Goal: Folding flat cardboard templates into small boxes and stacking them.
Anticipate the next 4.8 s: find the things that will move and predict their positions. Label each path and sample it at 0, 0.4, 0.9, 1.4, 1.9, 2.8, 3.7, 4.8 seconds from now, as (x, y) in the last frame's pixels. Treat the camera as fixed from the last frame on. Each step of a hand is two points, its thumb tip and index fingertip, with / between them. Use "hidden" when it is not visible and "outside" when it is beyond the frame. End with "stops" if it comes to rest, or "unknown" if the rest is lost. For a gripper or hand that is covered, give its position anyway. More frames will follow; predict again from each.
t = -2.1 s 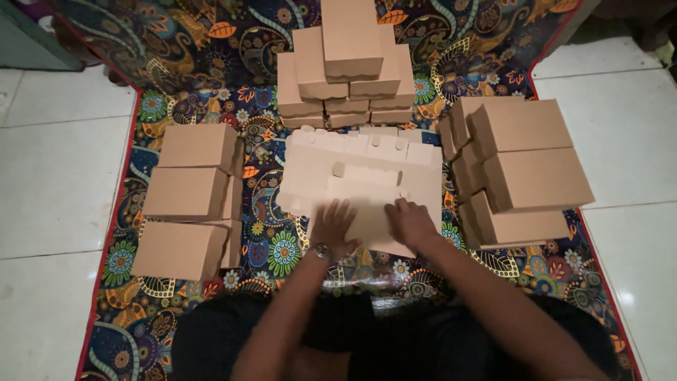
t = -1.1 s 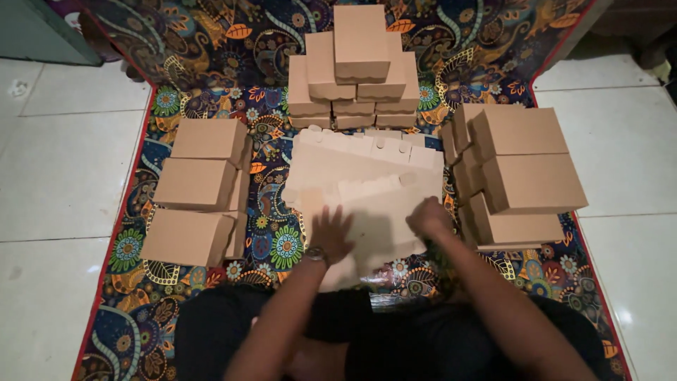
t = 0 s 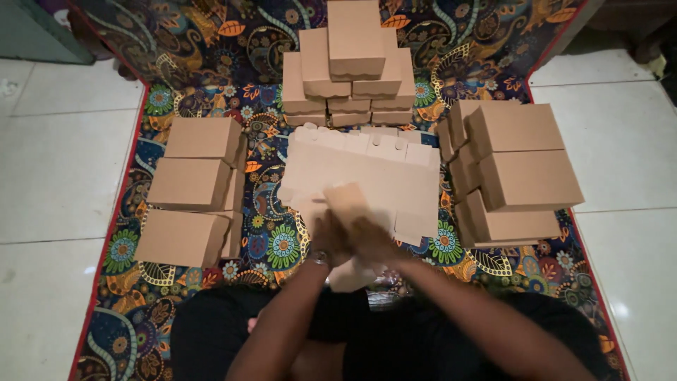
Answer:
brown cardboard box template: (347, 228) (360, 217) (359, 218) (330, 221) (327, 214) (358, 203) (363, 201) (352, 190)
left hand: (351, 244)/(336, 212) (356, 244)/(343, 209) (360, 240)/(344, 209) (360, 171)/(351, 168) (373, 188)/(363, 165) (302, 233)/(294, 219) (341, 239)/(345, 214) (345, 205)/(316, 187)
right hand: (342, 240)/(357, 231) (420, 202)/(425, 186) (404, 209)/(400, 198) (396, 219)/(378, 192) (376, 212)/(369, 193) (424, 166)/(427, 147) (415, 201)/(413, 201) (388, 206)/(404, 193)

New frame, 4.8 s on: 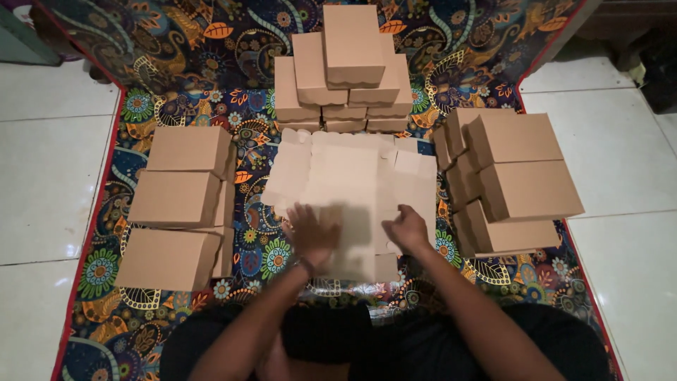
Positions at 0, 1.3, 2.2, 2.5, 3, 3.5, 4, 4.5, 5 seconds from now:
brown cardboard box template: (345, 207) (348, 214) (353, 239) (354, 244) (349, 244) (350, 239) (358, 206) (364, 204) (366, 203)
left hand: (338, 223)/(307, 204) (346, 231)/(345, 211) (334, 206)/(322, 179) (350, 214)/(342, 191) (324, 194)/(311, 177) (335, 197)/(321, 172) (326, 223)/(313, 216) (334, 237)/(325, 233) (327, 231)/(322, 229)
right hand: (384, 224)/(399, 209) (342, 225)/(359, 202) (351, 190)/(360, 163) (344, 212)/(352, 179) (338, 199)/(351, 180) (366, 191)/(362, 166) (393, 182)/(394, 173) (349, 285)/(351, 275) (351, 274)/(356, 274)

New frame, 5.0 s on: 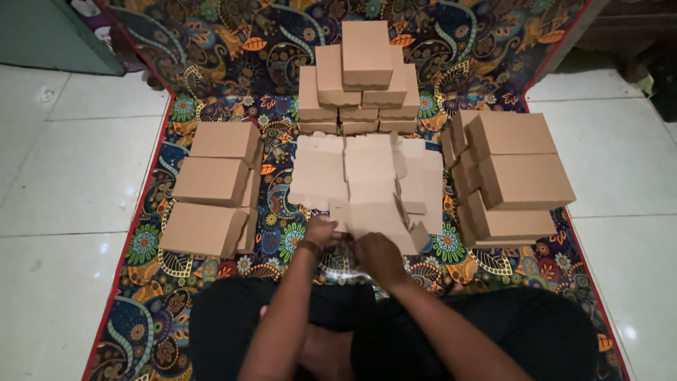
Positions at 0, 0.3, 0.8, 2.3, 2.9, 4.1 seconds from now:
brown cardboard box template: (372, 193) (371, 183) (370, 181) (368, 190) (352, 190) (336, 191)
left hand: (336, 220)/(332, 219) (359, 228)/(353, 232) (364, 225)/(356, 230) (355, 242)/(340, 219) (384, 254)/(377, 255) (364, 234)/(357, 237)
right hand: (355, 252)/(360, 254) (358, 231)/(364, 236) (364, 230)/(361, 232) (377, 219)/(378, 222) (385, 229)/(387, 221) (370, 227)/(375, 221)

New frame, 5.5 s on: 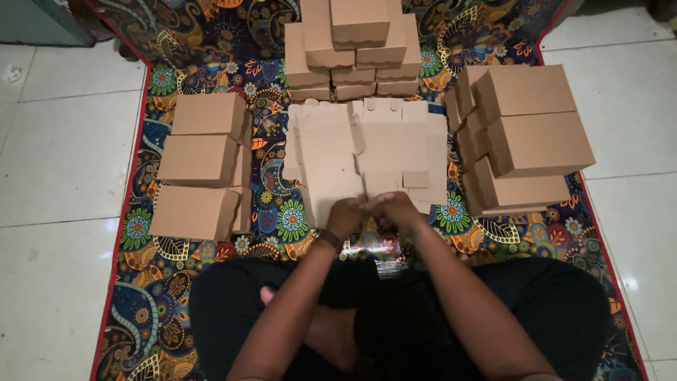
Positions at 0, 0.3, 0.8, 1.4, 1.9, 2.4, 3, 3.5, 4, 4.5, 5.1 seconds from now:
brown cardboard box template: (330, 169) (331, 169) (333, 166) (334, 166) (342, 165) (385, 146) (397, 193) (392, 179) (402, 163) (404, 166) (392, 199)
left hand: (371, 205)/(367, 210) (370, 207)/(367, 204) (332, 177)/(336, 169) (375, 195)/(378, 188) (345, 184)/(306, 167) (379, 194)/(381, 177) (376, 200)/(378, 176) (370, 189)/(353, 185) (362, 190)/(358, 195) (362, 193)/(359, 199) (353, 190)/(351, 195)
right hand: (372, 209)/(370, 208) (368, 211)/(369, 208) (368, 210)/(375, 205) (375, 207)/(380, 202) (380, 207)/(380, 198) (382, 206)/(384, 197) (390, 205)/(390, 207) (387, 177)/(390, 175) (373, 171)/(374, 176) (371, 182)/(376, 178) (372, 195)/(373, 197)

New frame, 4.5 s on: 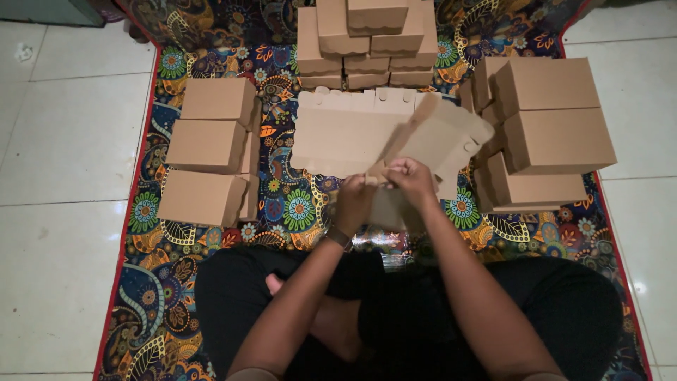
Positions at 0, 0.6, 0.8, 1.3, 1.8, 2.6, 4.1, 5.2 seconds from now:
brown cardboard box template: (421, 157) (406, 190) (406, 186) (405, 186) (408, 183) (408, 195) (375, 173) (330, 188)
left hand: (376, 184)/(373, 189) (368, 180)/(365, 185) (366, 179)/(363, 183) (366, 179)/(364, 181) (371, 182)/(367, 183) (378, 192)/(373, 174) (353, 181)/(345, 180) (341, 161)/(341, 161)
right hand: (386, 172)/(392, 168) (386, 186)/(387, 187) (387, 185)/(389, 190) (382, 189)/(388, 190) (379, 189)/(387, 187) (385, 192)/(383, 179) (389, 174)/(405, 162) (365, 180)/(368, 177)

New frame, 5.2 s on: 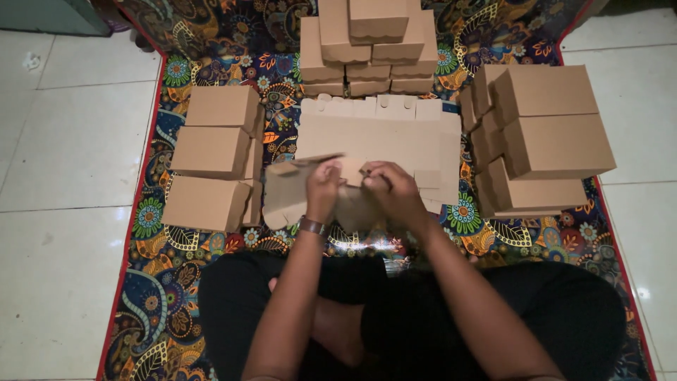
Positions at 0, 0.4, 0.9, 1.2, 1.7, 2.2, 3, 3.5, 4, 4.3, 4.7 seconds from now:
brown cardboard box template: (330, 190) (340, 197) (339, 198) (335, 196) (334, 193) (335, 187) (373, 181) (392, 173) stops
left hand: (341, 164)/(341, 164) (375, 185)/(372, 189) (367, 183)/(364, 180) (368, 185)/(365, 179) (366, 183)/(363, 176) (364, 184)/(365, 177) (333, 168)/(328, 161) (359, 170)/(357, 167) (358, 171)/(357, 170) (361, 173)/(360, 170) (361, 171)/(362, 169)
right hand: (364, 183)/(368, 179) (380, 178)/(380, 179) (379, 179)/(380, 181) (379, 180)/(380, 185) (372, 182)/(375, 174) (366, 186)/(367, 182) (398, 176)/(413, 160) (365, 161)/(389, 159) (379, 164)/(386, 165) (373, 172)/(375, 171) (374, 172)/(375, 171)

